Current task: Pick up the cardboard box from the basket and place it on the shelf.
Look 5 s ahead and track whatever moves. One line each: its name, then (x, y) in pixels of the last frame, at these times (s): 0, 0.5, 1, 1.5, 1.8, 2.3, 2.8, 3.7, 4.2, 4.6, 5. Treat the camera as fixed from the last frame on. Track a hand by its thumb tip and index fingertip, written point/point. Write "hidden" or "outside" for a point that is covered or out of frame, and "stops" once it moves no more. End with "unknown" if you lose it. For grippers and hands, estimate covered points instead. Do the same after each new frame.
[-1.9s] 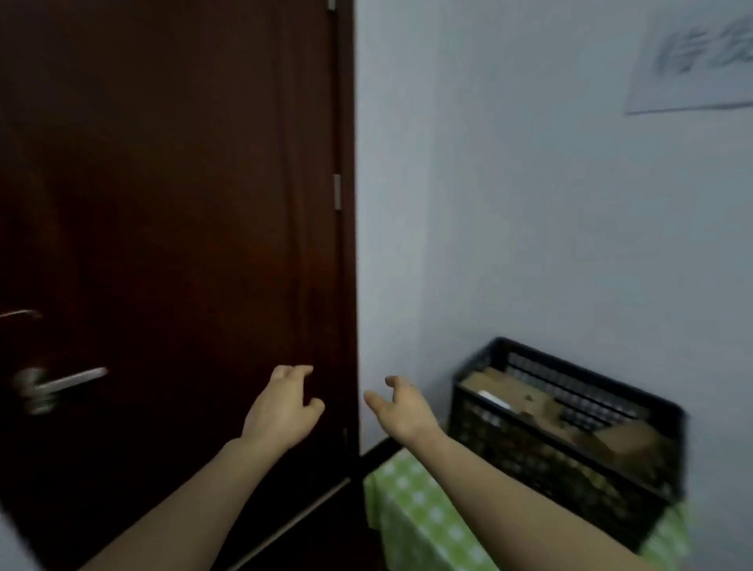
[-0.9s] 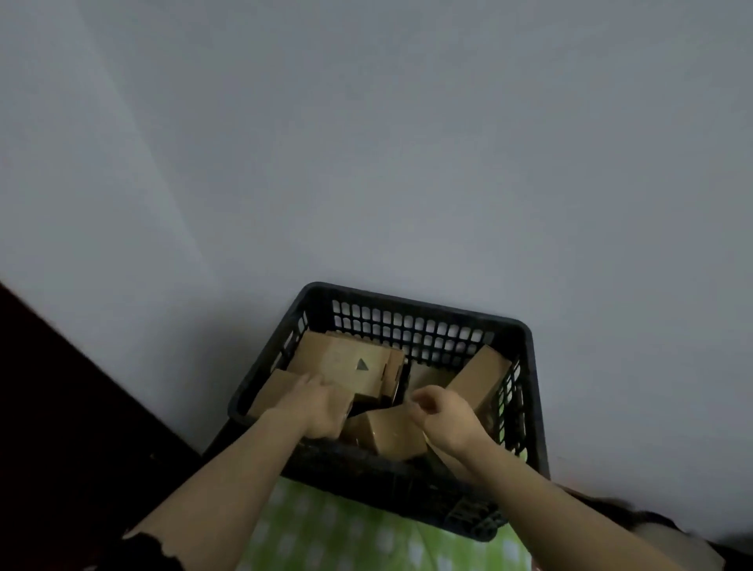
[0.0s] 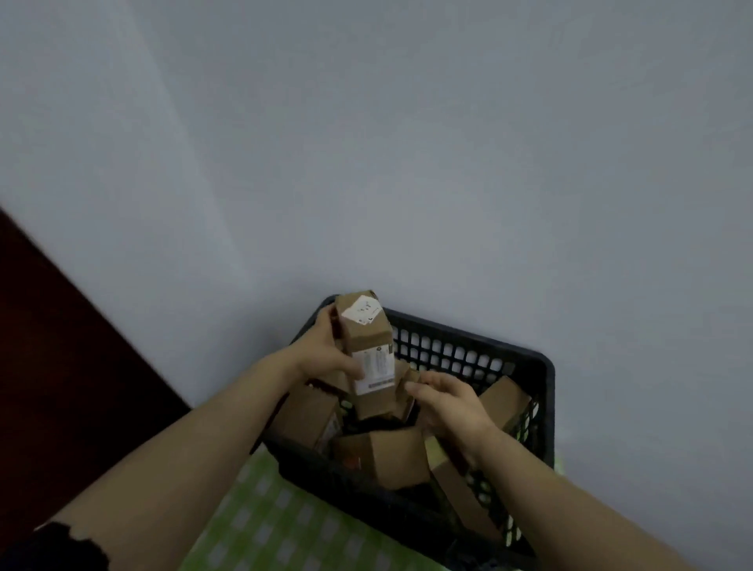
small cardboard box with sticker numbered 10: (367, 354) (359, 337) (331, 319) (265, 311) (57, 324) hidden hidden hidden hidden hidden hidden
left hand: (359, 374)/(345, 306) (295, 375)/(325, 313) (271, 343)/(278, 318) (224, 311)/(221, 264) (67, 367)/(76, 330) unknown
right hand: (402, 388)/(411, 382) (397, 337)/(382, 333) (364, 337)/(363, 305) (320, 352)/(323, 287) (177, 359)/(176, 289) unknown

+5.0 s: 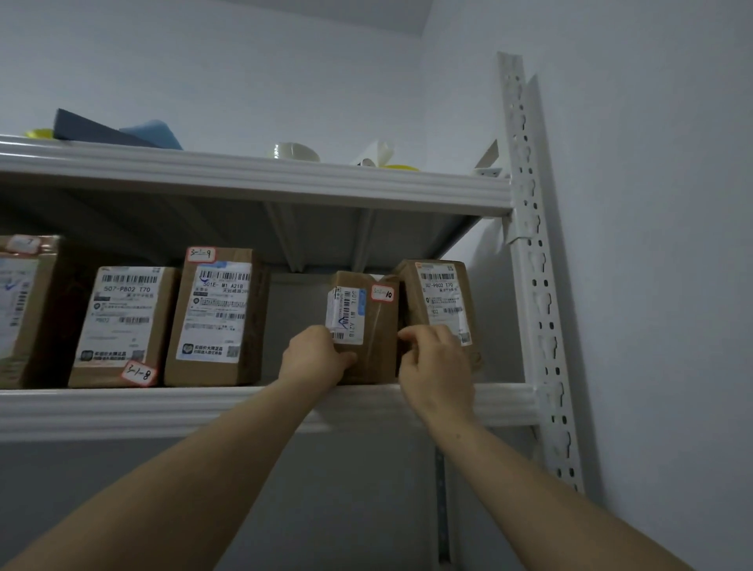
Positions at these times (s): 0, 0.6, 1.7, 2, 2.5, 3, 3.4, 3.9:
small cardboard box with sticker numbered 10: (364, 327) (371, 328) (358, 328) (314, 341) hidden hidden hidden hidden
left hand: (351, 352)/(333, 346) (354, 343)/(342, 344) (361, 358)/(333, 308) (445, 540)/(448, 458) unknown
right hand: (407, 344)/(399, 324) (404, 344)/(495, 308) (424, 394)/(533, 332) (515, 568)/(691, 492) unknown

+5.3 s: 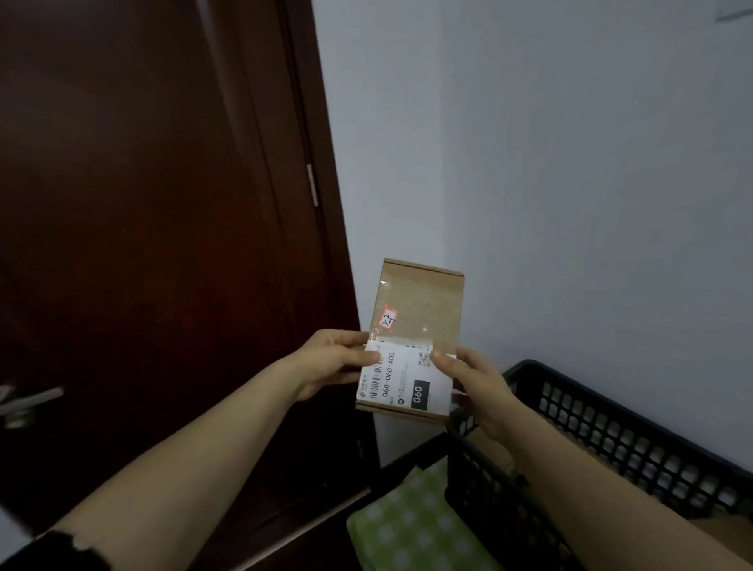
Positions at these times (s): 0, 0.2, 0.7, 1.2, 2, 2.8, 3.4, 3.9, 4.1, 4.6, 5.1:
flat cardboard box with 060 label: (411, 340) (361, 378) (288, 343) (234, 350) (87, 374) outside outside outside outside hidden hidden
left hand: (377, 363)/(386, 345) (318, 377)/(330, 351) (224, 356)/(221, 338) (162, 361)/(167, 343) outside outside outside outside outside unknown
right hand: (430, 354)/(436, 350) (414, 327)/(439, 309) (325, 346)/(339, 318) (267, 348)/(287, 321) (130, 366)/(153, 343) outside outside outside outside unknown

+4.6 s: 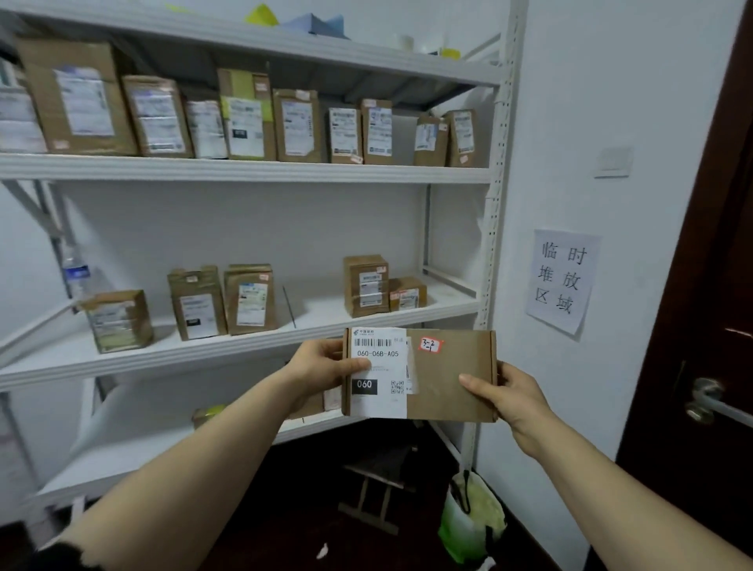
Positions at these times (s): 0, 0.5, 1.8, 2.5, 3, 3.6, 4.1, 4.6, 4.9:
flat cardboard box with 060 label: (419, 374) (251, 360) (116, 357) outside (43, 323) (38, 328) (39, 330) (37, 328) (31, 318)
left hand: (366, 365)/(365, 355) (216, 358)/(222, 348) (93, 360)/(96, 323) outside/(9, 310) (35, 321)/(56, 303) (35, 323)/(50, 307) (31, 322)/(53, 311) (28, 323)/(49, 307) (60, 311)/(73, 297)
right hand: (460, 377)/(472, 360) (297, 351)/(312, 345) (137, 353)/(147, 334) (92, 319)/(77, 293) (124, 314)/(100, 298) (127, 324)/(112, 291) (124, 322)/(110, 290) (119, 321)/(114, 287) (112, 320)/(115, 281)

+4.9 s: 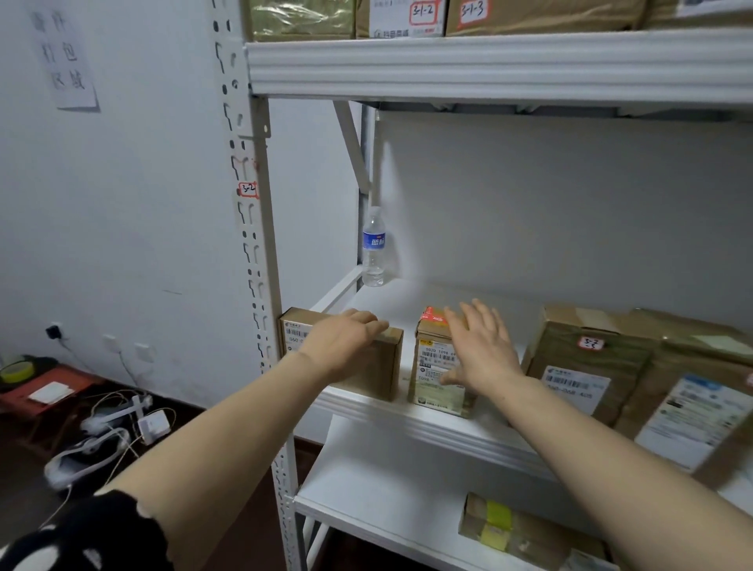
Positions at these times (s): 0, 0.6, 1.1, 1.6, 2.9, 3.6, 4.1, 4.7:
left hand: (373, 340)/(390, 314) outside unknown
right hand: (433, 373)/(447, 299) outside unknown

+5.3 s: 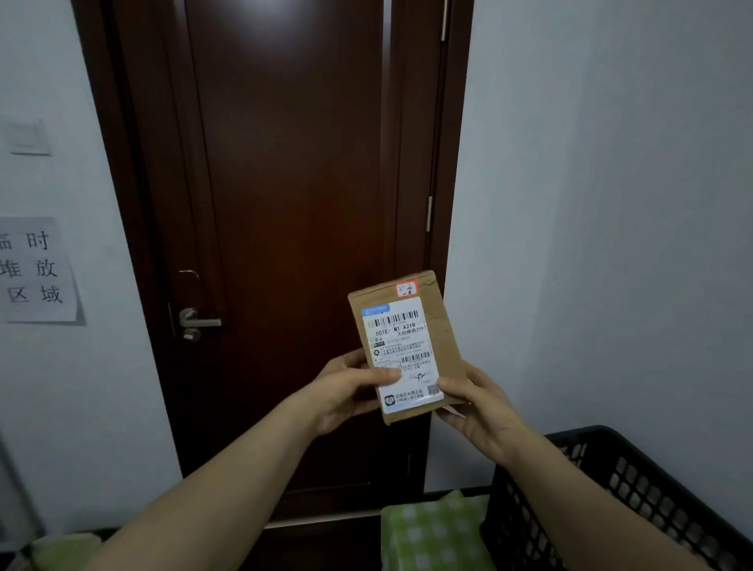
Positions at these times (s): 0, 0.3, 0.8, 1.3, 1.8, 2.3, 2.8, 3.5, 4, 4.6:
cardboard box with large white and blue label: (407, 347) (399, 350) (356, 351) (153, 440) outside outside outside outside outside outside
left hand: (400, 379)/(394, 357) (390, 383)/(387, 357) (343, 383)/(345, 358) (139, 483)/(139, 441) outside outside outside outside outside outside
right hand: (430, 388)/(436, 363) (428, 390)/(432, 363) (377, 375)/(389, 338) (193, 459)/(201, 406) outside outside outside outside outside outside

